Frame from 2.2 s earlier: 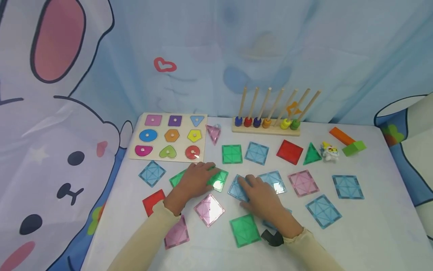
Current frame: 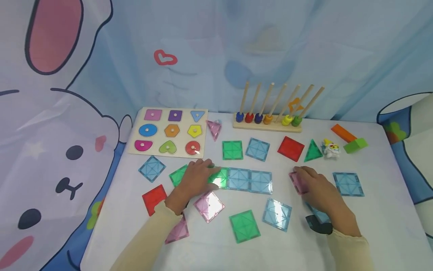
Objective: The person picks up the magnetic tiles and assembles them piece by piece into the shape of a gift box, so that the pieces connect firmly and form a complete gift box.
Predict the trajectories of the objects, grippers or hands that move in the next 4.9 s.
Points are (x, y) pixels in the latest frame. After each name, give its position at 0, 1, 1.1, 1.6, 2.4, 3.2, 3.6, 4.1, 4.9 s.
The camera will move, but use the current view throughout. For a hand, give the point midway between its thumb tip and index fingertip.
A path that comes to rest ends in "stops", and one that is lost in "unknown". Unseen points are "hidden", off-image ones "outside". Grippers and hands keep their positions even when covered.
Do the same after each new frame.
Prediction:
pink square magnetic tile: (299, 181) (284, 183) stops
blue square magnetic tile: (277, 215) (277, 212) (277, 212) (284, 207) stops
green square magnetic tile: (244, 226) (244, 226) (244, 226) (244, 226) (257, 213) (261, 205) stops
pink square magnetic tile: (209, 206) (209, 206) (209, 206) (209, 206) (209, 206) (219, 214) (238, 205) stops
pink square magnetic tile: (177, 229) (177, 229) (177, 229) (177, 229) (177, 229) (177, 229) (177, 229) (171, 227) (214, 208)
left hand: (225, 177) (225, 177) (225, 176) (225, 176) (225, 177) (229, 217) (248, 210) (217, 219) (224, 209)
right hand: (303, 184) (280, 206) (279, 212) (286, 215) (257, 221) (282, 209) stops

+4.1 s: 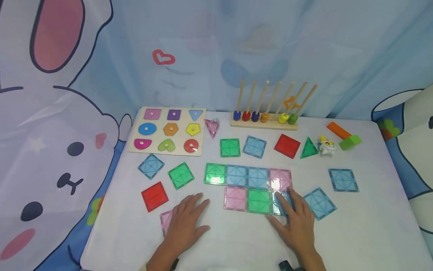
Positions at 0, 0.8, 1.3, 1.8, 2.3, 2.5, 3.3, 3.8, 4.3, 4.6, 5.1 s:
green square magnetic tile: (215, 174) (215, 174) (215, 174) (208, 188) (208, 188) (209, 186) (209, 186) (209, 185) (211, 180) (213, 172) (213, 173)
blue square magnetic tile: (236, 175) (236, 175) (236, 175) (230, 190) (230, 189) (230, 189) (230, 189) (230, 189) (232, 183) (233, 176) (233, 176)
blue square magnetic tile: (258, 178) (258, 178) (258, 178) (252, 193) (251, 192) (251, 192) hidden hidden (254, 185) (255, 178) (255, 178)
pink square magnetic tile: (281, 179) (281, 179) (281, 179) (274, 194) (275, 194) (275, 194) (278, 194) (278, 194) (277, 187) (277, 181) (278, 181)
blue square magnetic tile: (282, 203) (282, 203) (281, 205) (276, 221) (275, 219) (275, 219) (275, 219) (275, 219) (277, 210) (278, 206) (280, 205)
green square magnetic tile: (258, 201) (258, 201) (258, 201) (252, 218) (252, 218) (252, 218) (252, 218) (252, 218) (254, 209) (255, 202) (255, 201)
pink square magnetic tile: (235, 199) (235, 199) (235, 199) (228, 214) (229, 213) (229, 213) (229, 213) (229, 213) (230, 206) (232, 198) (232, 198)
pink square magnetic tile: (169, 221) (211, 203) (213, 200) (206, 212) (206, 212) (207, 210) (207, 211) (207, 210) (209, 203) (211, 196) (211, 195)
blue square magnetic tile: (254, 147) (254, 147) (254, 147) (254, 147) (256, 154) (255, 166) (256, 169) (256, 169) (254, 164) (255, 159) (255, 158)
green square magnetic tile: (230, 148) (230, 148) (230, 148) (230, 148) (230, 148) (230, 148) (230, 149) (233, 167) (233, 162) (235, 156) (235, 156)
left hand: (215, 214) (222, 205) (227, 201) (219, 212) (218, 212) (219, 211) (220, 210) (221, 210) (222, 203) (223, 195) (224, 195)
right hand: (279, 204) (279, 205) (278, 207) (271, 186) (256, 174) (256, 186) (233, 168) (239, 192) (261, 209) (291, 192) (323, 206)

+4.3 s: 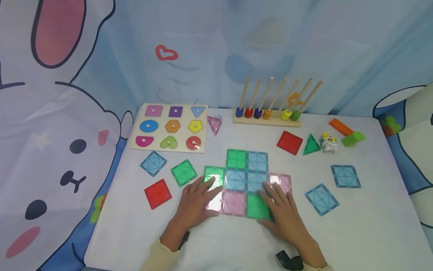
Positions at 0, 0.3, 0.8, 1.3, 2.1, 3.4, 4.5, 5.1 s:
pink square magnetic tile: (281, 184) (281, 178) (281, 178) (281, 178) (281, 178) (281, 178) (280, 177) (273, 173)
blue square magnetic tile: (283, 206) (283, 203) (283, 202) (283, 202) (283, 202) (282, 201) (279, 201) (273, 199)
blue square magnetic tile: (322, 199) (322, 199) (319, 201) (256, 227) stops
green square magnetic tile: (184, 172) (184, 172) (184, 172) (184, 172) (185, 172) (233, 220) stops
left hand: (226, 200) (227, 193) (228, 193) (227, 192) (198, 176) (229, 209) (229, 208) unknown
right hand: (265, 206) (294, 189) (327, 203) (262, 232) (262, 229) (286, 203) (297, 184) (283, 180)

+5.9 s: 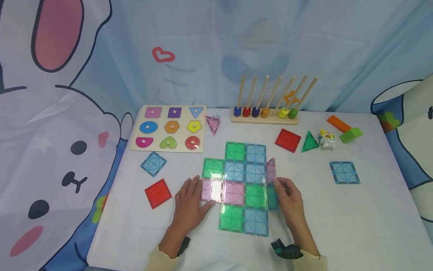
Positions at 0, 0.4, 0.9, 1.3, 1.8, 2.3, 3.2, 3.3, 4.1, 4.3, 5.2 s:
green square magnetic tile: (214, 169) (214, 169) (214, 169) (214, 169) (214, 169) (213, 168) (224, 168) stops
pink square magnetic tile: (212, 190) (212, 190) (212, 190) (212, 190) (212, 190) (212, 190) (224, 194) stops
green square magnetic tile: (235, 151) (235, 151) (235, 151) (235, 151) (235, 151) (235, 151) (235, 151) (235, 151) (234, 154) (234, 154) (234, 160)
blue square magnetic tile: (256, 223) (256, 223) (260, 216) (260, 209) stops
green square magnetic tile: (231, 218) (238, 219) (242, 218) (239, 205) (235, 207) stops
left hand: (215, 192) (251, 221) (254, 218) (252, 200) (214, 184) (217, 177) (228, 170) (226, 160) (234, 142) (234, 140) (178, 195)

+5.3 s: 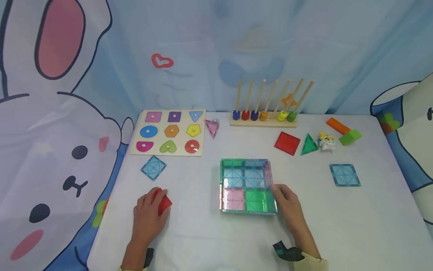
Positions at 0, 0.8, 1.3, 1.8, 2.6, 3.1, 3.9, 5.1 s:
red square magnetic tile: (162, 201) (234, 173) stops
blue square magnetic tile: (154, 168) (154, 168) (154, 168) (157, 174) (234, 198) stops
red square magnetic tile: (287, 143) (287, 143) (287, 143) (287, 143) (287, 143) (287, 143) (282, 148) (258, 171)
left hand: (175, 202) (248, 174) (226, 162) (170, 175) (248, 198) (231, 199) (219, 203) (229, 202)
right hand: (277, 186) (278, 186) (278, 186) (278, 186) (279, 187) (282, 185) (292, 151) (347, 170)

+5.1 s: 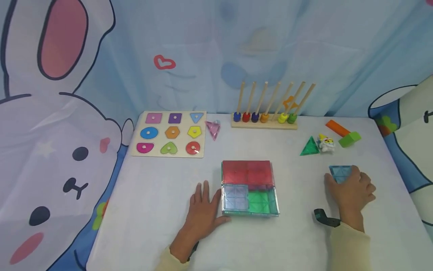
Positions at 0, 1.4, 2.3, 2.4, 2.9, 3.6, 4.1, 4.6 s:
blue square magnetic tile: (342, 175) (263, 199) stops
green triangular magnetic tile: (311, 148) (311, 145) (300, 152) (298, 150) (267, 180) (265, 184) stops
right hand: (346, 171) (301, 158) (309, 153) (307, 151) (279, 181) (293, 183) (291, 190) (291, 190)

